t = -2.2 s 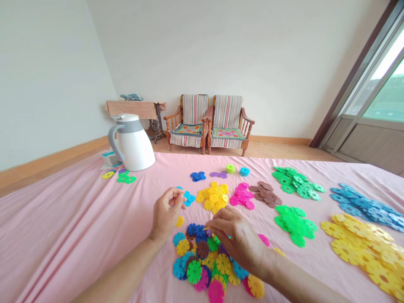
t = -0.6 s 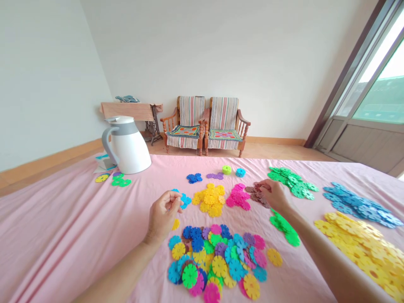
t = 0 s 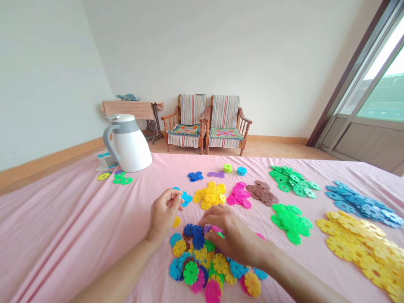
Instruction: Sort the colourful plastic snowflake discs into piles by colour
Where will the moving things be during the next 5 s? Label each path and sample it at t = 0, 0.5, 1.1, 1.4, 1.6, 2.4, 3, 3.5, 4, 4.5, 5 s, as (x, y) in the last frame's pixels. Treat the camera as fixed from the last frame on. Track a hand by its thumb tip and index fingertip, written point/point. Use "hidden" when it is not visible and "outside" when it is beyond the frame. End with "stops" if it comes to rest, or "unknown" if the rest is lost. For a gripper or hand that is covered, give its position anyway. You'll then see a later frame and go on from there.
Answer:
dark blue snowflake disc: (198, 231) (203, 232) (216, 215) (207, 217) (205, 218) (193, 175) hidden hidden hidden hidden hidden
dark blue snowflake disc: (198, 242) (198, 242) (199, 229) (203, 216) (204, 218) (193, 176) hidden hidden hidden hidden hidden
dark blue snowflake disc: (189, 230) (189, 230) (189, 230) (189, 230) (189, 230) (189, 230) (189, 230) (194, 230) (200, 234) (203, 236) (194, 175)
left hand: (183, 195)/(182, 196) (184, 197)/(184, 197) (199, 227)/(205, 227) (204, 212)/(205, 219) (210, 219)/(209, 221) (191, 173)/(191, 171) (185, 237)/(190, 228) (194, 240)/(202, 231) (200, 246)/(210, 236) (202, 245)/(209, 239) (198, 179)/(192, 179)
right hand: (208, 233)/(200, 229) (205, 237)/(199, 237) (220, 214)/(217, 215) (212, 219)/(213, 219) (211, 220)/(212, 220) (245, 217)/(242, 221) (245, 218)/(243, 221) stops

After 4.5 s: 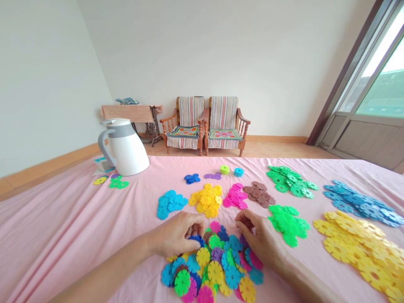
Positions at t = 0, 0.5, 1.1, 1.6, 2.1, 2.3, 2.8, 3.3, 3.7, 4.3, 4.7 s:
dark blue snowflake disc: (196, 241) (190, 178) hidden hidden hidden hidden hidden hidden hidden hidden hidden
dark blue snowflake disc: hidden (194, 236) (194, 236) (194, 234) (187, 176) hidden hidden hidden hidden hidden hidden
dark blue snowflake disc: hidden hidden hidden hidden hidden hidden (221, 230) (221, 230) (220, 228) (205, 190) (188, 176)
pink snowflake disc: (215, 227) (215, 227) (215, 227) (215, 227) (215, 227) (215, 227) (200, 226) (197, 229) stops
left hand: (196, 249)/(202, 244) (194, 182)/(188, 181) (192, 205)/(192, 203) (194, 233)/(195, 226) (189, 178)/(189, 176) (203, 195)/(203, 196) (211, 230)/(209, 232) (218, 213)/(223, 212) (220, 240)/(231, 235) (203, 194)/(203, 195) (190, 179)/(190, 179)

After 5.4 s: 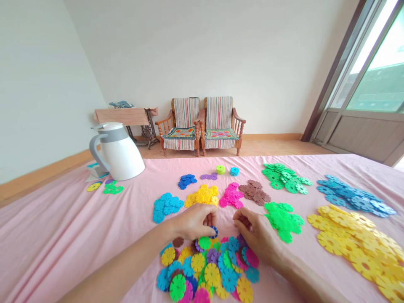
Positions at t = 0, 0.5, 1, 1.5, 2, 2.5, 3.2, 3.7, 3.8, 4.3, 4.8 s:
dark blue snowflake disc: (213, 231) (184, 179) hidden hidden hidden hidden hidden hidden hidden hidden hidden
purple snowflake disc: hidden hidden (241, 240) (241, 240) (240, 236) (234, 239) (220, 241) (209, 244) (206, 244) (212, 183) hidden
purple snowflake disc: hidden hidden (198, 246) (198, 246) (198, 246) (198, 245) (196, 233) (203, 241) (204, 244) (212, 183) hidden
left hand: (213, 232)/(214, 226) (183, 181)/(184, 179) (190, 216)/(191, 218) (186, 222)/(186, 227) (190, 228)/(192, 233) (197, 252)/(206, 245) (193, 230)/(199, 232) (201, 240)/(203, 242) (202, 243)/(205, 244) (172, 210)/(175, 208) (173, 210)/(176, 210)
right hand: (238, 223)/(237, 227) (239, 222)/(237, 227) (238, 242)/(230, 234) (244, 253)/(234, 240) (242, 242)/(237, 237) (236, 241)/(232, 239) (217, 270)/(209, 262) (214, 249)/(213, 243) (213, 249)/(212, 248) (216, 184)/(215, 185) (216, 210)/(213, 213)

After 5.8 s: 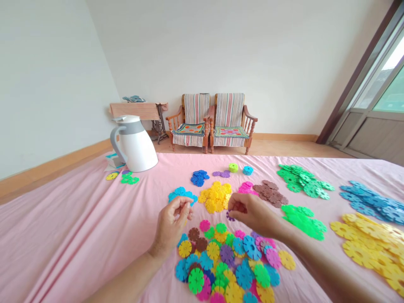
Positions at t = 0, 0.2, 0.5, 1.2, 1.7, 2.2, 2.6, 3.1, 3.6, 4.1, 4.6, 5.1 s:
purple snowflake disc: (230, 216) (227, 182) (224, 176) hidden hidden hidden hidden hidden hidden hidden hidden hidden
purple snowflake disc: (227, 254) (227, 254) (227, 254) (227, 252) (225, 176) (222, 177) hidden hidden hidden hidden hidden hidden
pink snowflake disc: hidden hidden hidden hidden hidden hidden (262, 242) (268, 241) (263, 219) (248, 202) hidden hidden
pink snowflake disc: hidden hidden hidden hidden hidden hidden hidden hidden (257, 242) (257, 240) (258, 224) (248, 203)
right hand: (234, 214)/(233, 215) (231, 181)/(229, 182) (230, 181)/(226, 182) (230, 248)/(227, 249) (231, 178)/(228, 177) (242, 208)/(242, 215) (256, 221)/(258, 230) (283, 249)/(271, 241) (265, 218)/(267, 219) (268, 240)/(256, 237) (262, 224)/(265, 227) (275, 247)/(272, 245)

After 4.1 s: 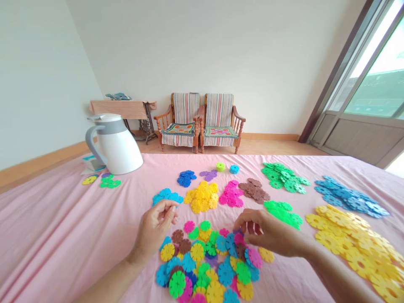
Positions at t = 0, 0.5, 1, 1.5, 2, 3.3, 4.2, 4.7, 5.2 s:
pink snowflake disc: (239, 238) (240, 222) (232, 202) hidden hidden hidden hidden hidden hidden
pink snowflake disc: (254, 257) (254, 257) (254, 257) (256, 255) (241, 208) (235, 205) hidden hidden hidden
large light blue snowflake disc: (232, 243) (232, 243) (232, 243) (232, 243) (232, 243) (241, 223) hidden hidden hidden
light blue snowflake disc: hidden hidden hidden hidden hidden (229, 230) (229, 230) (231, 230) (229, 247)
right hand: (250, 237)/(238, 235) (244, 222)/(247, 224) (256, 243)/(253, 241) (264, 258)/(260, 254) (245, 209)/(245, 210) (241, 217)/(247, 221) (244, 213)/(244, 216) (240, 235)/(235, 229) (237, 253)/(226, 244)

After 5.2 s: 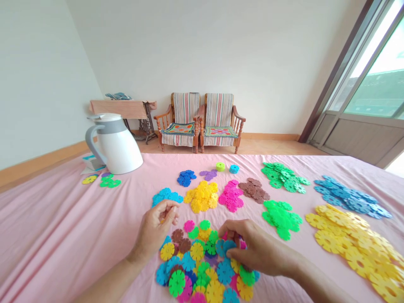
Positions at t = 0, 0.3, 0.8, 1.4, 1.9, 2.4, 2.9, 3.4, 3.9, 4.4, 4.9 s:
pink snowflake disc: (189, 226) (189, 226) (189, 226) (189, 226) (189, 226) (189, 226) (189, 226) (190, 225) (208, 208) (226, 192) hidden
light blue snowflake disc: (229, 247) (221, 237) (209, 244) (159, 202) hidden hidden hidden hidden hidden hidden hidden
yellow snowflake disc: hidden hidden (164, 226) (164, 226) (164, 226) (168, 226) (198, 195) hidden hidden hidden hidden
left hand: (177, 208)/(180, 209) (195, 226)/(196, 225) (207, 247)/(207, 242) (160, 199)/(161, 198) (159, 233)/(165, 228) (165, 231)/(172, 226) (194, 200)/(199, 192) (187, 228)/(193, 223) (207, 208)/(207, 205) (221, 191)/(222, 190) (186, 199)/(185, 199)
right hand: (237, 253)/(226, 244) (228, 239)/(226, 240) (218, 249)/(221, 250) (241, 209)/(241, 209) (239, 212)/(239, 215) (239, 213)/(237, 218) (239, 212)/(238, 217) (238, 213)/(237, 217) (241, 209)/(238, 213) (242, 207)/(240, 211) (249, 234)/(242, 230)

